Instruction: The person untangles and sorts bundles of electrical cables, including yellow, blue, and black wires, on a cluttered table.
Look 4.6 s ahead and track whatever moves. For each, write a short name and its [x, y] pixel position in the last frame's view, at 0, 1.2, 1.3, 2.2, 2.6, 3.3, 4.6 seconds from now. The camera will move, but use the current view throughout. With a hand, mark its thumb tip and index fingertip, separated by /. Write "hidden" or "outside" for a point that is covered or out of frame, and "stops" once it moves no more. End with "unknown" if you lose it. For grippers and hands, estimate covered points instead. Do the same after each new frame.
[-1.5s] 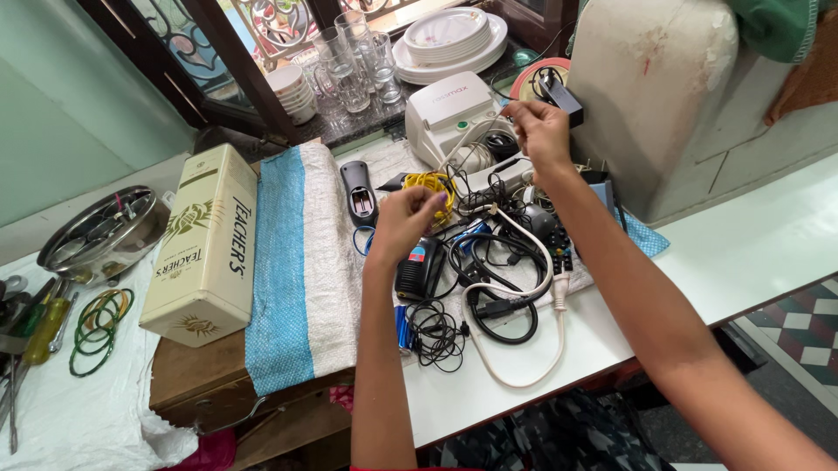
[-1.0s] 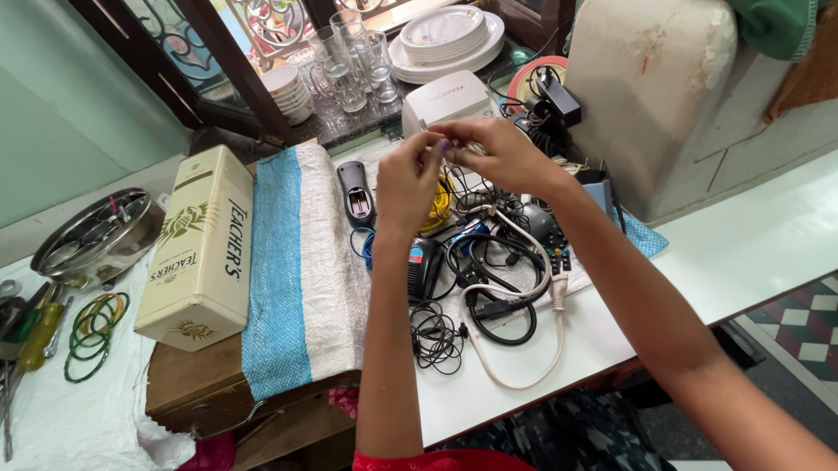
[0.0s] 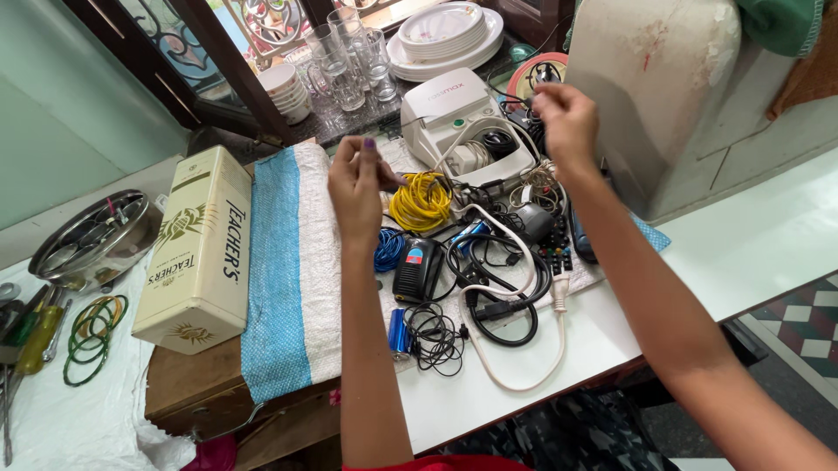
thin black cable: [517, 128] [489, 139] [492, 139] [466, 202] [473, 172] [444, 160] [423, 181]
left hand: [368, 140]/[381, 155] [388, 185]/[384, 181] [391, 187]/[384, 191] [461, 179]/[441, 162] [469, 189]/[455, 155] [401, 152]/[412, 161] [398, 169]/[421, 179]
right hand: [540, 93]/[536, 85] [515, 96]/[507, 108] [530, 85]/[521, 94] [463, 225]/[442, 176] [489, 162]/[485, 153] [486, 159]/[482, 155] [441, 182]/[434, 188]

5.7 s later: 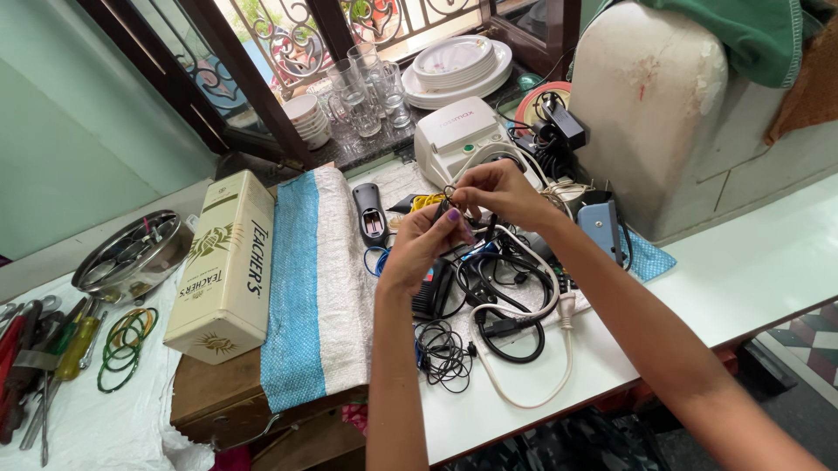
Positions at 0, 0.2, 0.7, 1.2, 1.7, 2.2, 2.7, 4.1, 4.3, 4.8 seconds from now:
thin black cable: [445, 209] [427, 188] [429, 197] [442, 200] [442, 185] [442, 195] [432, 201] [420, 217] [397, 207] [361, 219]
left hand: [452, 209]/[463, 221] [423, 184]/[437, 176] [434, 185]/[438, 191] [422, 198]/[442, 216] [454, 179]/[446, 191] [413, 187]/[436, 194] [438, 188]/[441, 203] [388, 234]/[388, 232] [355, 240]/[357, 234] [347, 248]/[342, 235]
right hand: [459, 196]/[457, 201] [453, 193]/[450, 208] [453, 226]/[454, 212] [455, 192]/[447, 205] [465, 215]/[466, 204] [457, 198]/[452, 201] [454, 223]/[454, 214] [420, 212]/[408, 201] [391, 200]/[380, 192] [357, 207]/[355, 201]

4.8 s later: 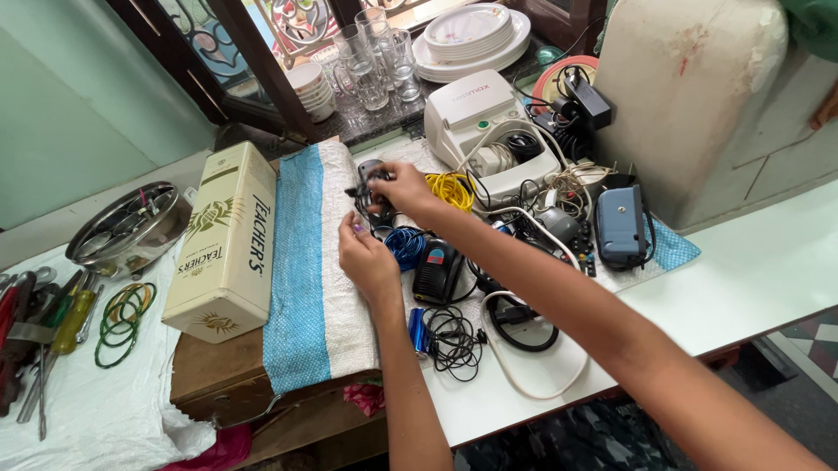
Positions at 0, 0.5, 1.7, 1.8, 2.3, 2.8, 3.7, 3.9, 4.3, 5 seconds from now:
thin black cable: [372, 196] [378, 225] [379, 233] stops
thin off-white cable: [574, 183] [574, 183] [574, 183] [573, 182] [569, 175] [535, 106] [510, 180] [501, 236] [465, 247] [506, 199]
left hand: [358, 227]/[352, 213] [371, 232]/[362, 216] [491, 218]/[487, 206] [487, 220]/[483, 207] [479, 218]/[476, 202] [513, 192]/[498, 156] [401, 201]/[405, 179] [437, 203]/[429, 172] [413, 203]/[409, 181] [434, 228]/[441, 233]
right hand: [368, 183]/[366, 177] [369, 228]/[383, 206] [514, 235]/[526, 207] [533, 217]/[526, 200] [573, 170]/[563, 166] [532, 78]/[522, 68] [519, 170]/[506, 166] [518, 194]/[503, 174] [450, 264]/[424, 218] [487, 151]/[494, 142]

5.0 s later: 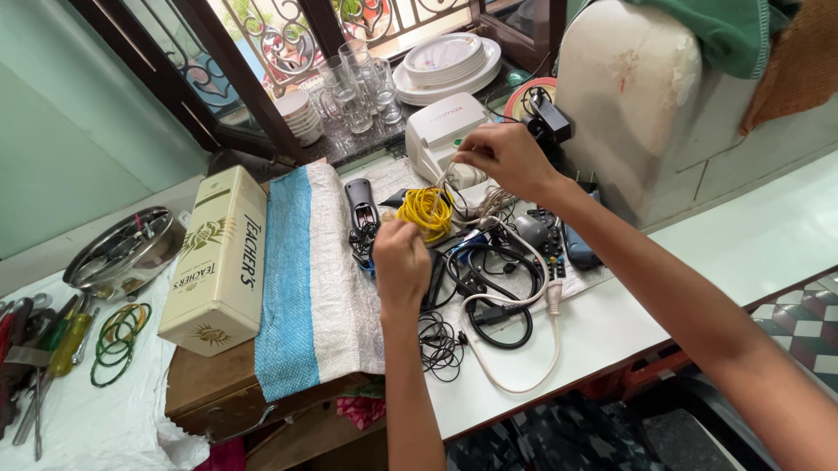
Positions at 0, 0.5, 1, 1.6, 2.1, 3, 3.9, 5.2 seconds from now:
thin off-white cable: [471, 199] [458, 216] [446, 181] [432, 226] [428, 187] [434, 199] [411, 192] [445, 191]
left hand: [414, 233]/[422, 238] [466, 219]/[439, 190] [415, 225]/[434, 234] [404, 193]/[403, 178] [384, 185]/[402, 188] [419, 196]/[444, 203] [397, 185]/[402, 163] [440, 196]/[449, 189]
right hand: [456, 160]/[464, 152] [449, 214]/[447, 207] [473, 169]/[466, 153] [449, 242]/[455, 239] [460, 192]/[455, 195] [452, 189]/[450, 191] [462, 228]/[462, 219] [459, 204]/[463, 197]

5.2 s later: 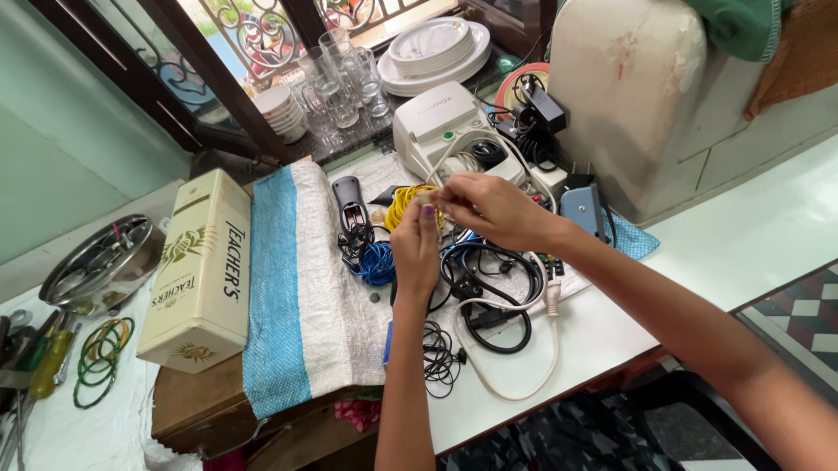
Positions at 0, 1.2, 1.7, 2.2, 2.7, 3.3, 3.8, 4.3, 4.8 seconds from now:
thin off-white cable: [432, 200] [450, 226] [435, 267] [369, 248] [372, 285] stops
tangled thin black wire: hidden hidden hidden hidden [535, 214] [535, 214] [535, 214] [535, 214] [518, 213]
left hand: [428, 203]/[438, 195] [423, 212]/[440, 224] [404, 255]/[426, 262] [334, 267]/[337, 264] [370, 302]/[368, 299] [376, 299]/[373, 291] [403, 242]/[403, 239] [476, 212]/[472, 209] [416, 236]/[418, 212]
right hand: [448, 211]/[452, 204] [441, 230]/[429, 213] [441, 272]/[432, 256] [369, 242]/[374, 228] [377, 300]/[373, 280] [412, 265]/[386, 226] [529, 193]/[515, 185] [562, 152]/[549, 146] [517, 186]/[507, 186]

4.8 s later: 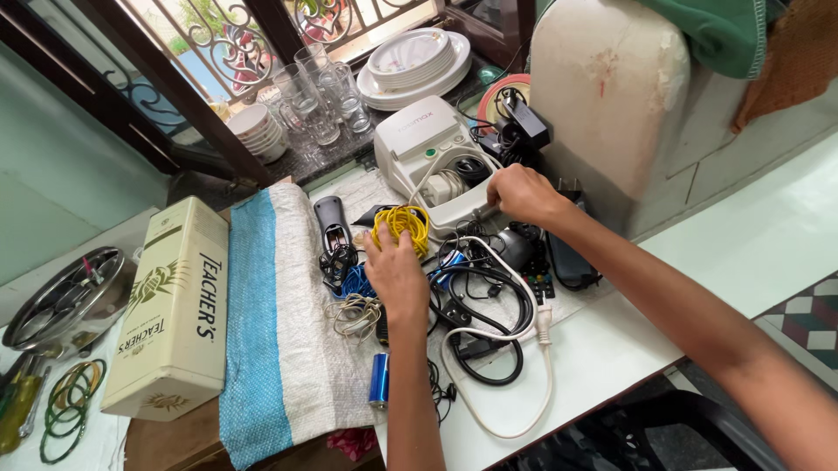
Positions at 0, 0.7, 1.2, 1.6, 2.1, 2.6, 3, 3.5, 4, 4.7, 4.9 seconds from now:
tangled thin black wire: [506, 234] [483, 233] [482, 224] [499, 177] [468, 216] [474, 187] [478, 184] [474, 198] [473, 246] [497, 214] [516, 196]
coiled yellow wire: [401, 229] [402, 230] [402, 229] [408, 239] [402, 250] stops
left hand: [402, 259]/[402, 234] [410, 259]/[403, 242] [421, 248]/[397, 235] [428, 264]/[406, 248] [444, 228]/[440, 221] [306, 262]/[324, 254] [397, 243]/[387, 237] [342, 239]/[360, 246] [419, 238]/[436, 226] [355, 239]/[379, 242] [389, 251]/[409, 252]
right hand: [505, 203]/[494, 203] [476, 246]/[469, 232] [484, 237]/[475, 223] [523, 188]/[486, 157] [492, 224]/[455, 186] [501, 154]/[493, 168] [506, 171]/[504, 158] [509, 180]/[495, 178] [496, 208]/[456, 189] [472, 209]/[474, 207] [481, 160]/[471, 155]

